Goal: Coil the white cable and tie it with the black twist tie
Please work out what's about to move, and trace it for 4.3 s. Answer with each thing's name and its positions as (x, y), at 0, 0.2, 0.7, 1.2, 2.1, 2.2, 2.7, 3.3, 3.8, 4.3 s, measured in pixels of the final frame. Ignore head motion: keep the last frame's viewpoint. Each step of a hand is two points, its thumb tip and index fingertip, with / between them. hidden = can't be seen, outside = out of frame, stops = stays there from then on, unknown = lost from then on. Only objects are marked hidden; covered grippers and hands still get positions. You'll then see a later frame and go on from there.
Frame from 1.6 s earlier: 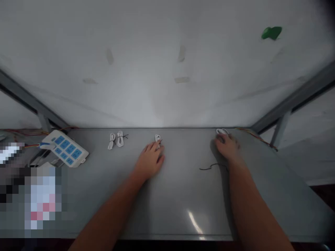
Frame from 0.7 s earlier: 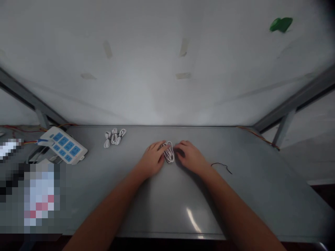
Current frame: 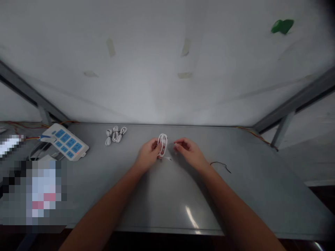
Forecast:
white cable: (163, 146) (161, 144) (163, 147) (168, 147) (170, 147) (170, 147) (166, 146) (169, 150) stops
left hand: (164, 143)/(164, 144) (163, 141)/(162, 142) (166, 145)/(164, 143) (165, 145)/(169, 142) (162, 144)/(161, 145) (155, 141)/(155, 141) (156, 144)/(150, 142) (164, 148)/(167, 146) (164, 151)/(167, 148) (156, 150)/(158, 143)
right hand: (174, 144)/(175, 144) (170, 151)/(170, 147) (167, 154)/(168, 152) (171, 143)/(171, 149) (174, 142)/(176, 145) (175, 142)/(176, 145) (179, 142)/(181, 146) (172, 147)/(170, 148) (170, 155)/(169, 154) (176, 147)/(179, 148)

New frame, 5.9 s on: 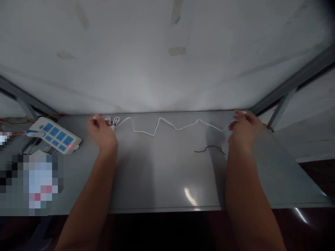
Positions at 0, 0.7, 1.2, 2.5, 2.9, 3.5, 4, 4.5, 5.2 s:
white cable: (167, 125) (163, 123) (163, 123) (170, 132) (170, 132) (165, 129) (165, 128) (154, 135) (162, 140)
left hand: (97, 117)/(101, 118) (158, 133)/(159, 130) (159, 134)/(160, 131) (155, 146)/(156, 142) (155, 132)/(154, 135) (154, 138)/(151, 133) (156, 140)/(155, 137) (138, 120)/(140, 121) (155, 130)/(160, 140)

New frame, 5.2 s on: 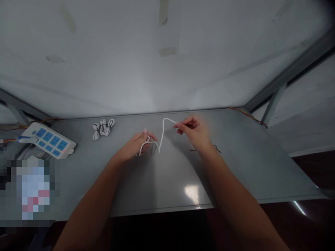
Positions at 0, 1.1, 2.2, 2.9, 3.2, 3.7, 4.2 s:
white cable: (158, 140) (151, 142) (156, 143) (156, 133) (156, 136) (155, 131) (162, 133)
black twist tie: (217, 148) (217, 148) (217, 148) (217, 148) (203, 146) (178, 125) (150, 126)
left hand: (150, 131)/(156, 141) (145, 124)/(151, 129) (157, 133)/(161, 130) (153, 129)/(157, 131) (154, 131)/(156, 133) (154, 133)/(154, 128) (159, 135)/(159, 131)
right hand: (176, 124)/(184, 126) (155, 143)/(160, 141) (158, 136)/(159, 136) (195, 139)/(189, 135) (213, 148)/(212, 145) (183, 132)/(185, 134) (163, 136)/(163, 138)

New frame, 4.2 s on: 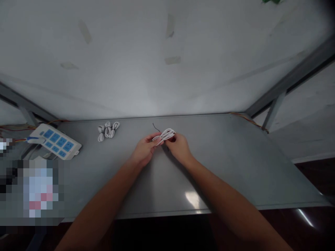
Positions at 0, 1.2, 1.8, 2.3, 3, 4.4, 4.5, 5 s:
white cable: (165, 136) (166, 152) (165, 152) (162, 149) (166, 152) (156, 142) (157, 141) (157, 144)
black twist tie: (158, 130) (168, 140) (166, 143) (167, 143) (167, 144) hidden hidden hidden
left hand: (163, 138)/(162, 134) (165, 150)/(166, 148) (166, 146)/(165, 145) (164, 145)/(163, 142) (167, 146)/(167, 143) (156, 139)/(158, 136) (156, 140)/(159, 138) (159, 143)/(162, 142)
right hand: (166, 139)/(166, 141) (167, 145)/(170, 148) (167, 143)/(168, 145) (169, 136)/(173, 145) (169, 142)/(171, 146) (164, 143)/(159, 146) (164, 144)/(158, 147) (165, 142)/(159, 145)

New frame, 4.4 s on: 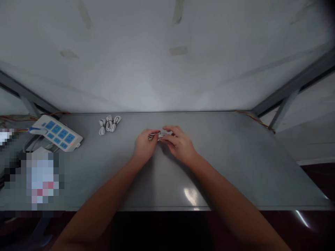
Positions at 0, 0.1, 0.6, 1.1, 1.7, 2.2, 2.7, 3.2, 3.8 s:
white cable: (157, 137) (158, 137) (159, 140) (161, 139) (162, 138) (164, 136) (163, 136) (168, 132) (166, 134)
black twist tie: hidden hidden hidden (167, 136) (166, 136) (165, 135) (165, 136) (169, 129) (167, 133)
left hand: (157, 134)/(160, 132) (157, 136)/(161, 134) (160, 138)/(164, 138) (164, 141)/(166, 136) (161, 140)/(166, 136) (163, 132)/(161, 133) (167, 139)/(169, 133) (161, 141)/(170, 142) (168, 137)/(169, 140)
right hand: (165, 139)/(160, 142) (165, 140)/(159, 143) (166, 138)/(161, 140) (169, 134)/(165, 137) (167, 136)/(166, 137) (171, 137)/(168, 138) (172, 138)/(167, 139) (172, 131)/(173, 133) (174, 138)/(169, 139)

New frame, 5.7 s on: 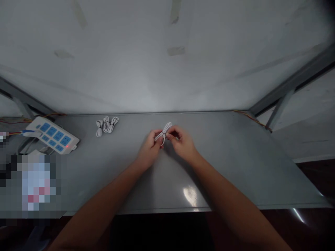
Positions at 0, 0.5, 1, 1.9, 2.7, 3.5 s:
white cable: (164, 133) (161, 137) (163, 135) (164, 141) (160, 133) (160, 134)
left hand: (165, 136)/(163, 133) (165, 136)/(163, 135) (162, 138)/(164, 141) (160, 139)/(163, 141) (155, 131)/(154, 129) (150, 135)/(149, 127)
right hand: (167, 134)/(168, 136) (165, 138)/(164, 141) (166, 136)/(168, 138) (167, 140)/(169, 142) (169, 136)/(169, 125) (171, 135)/(172, 125)

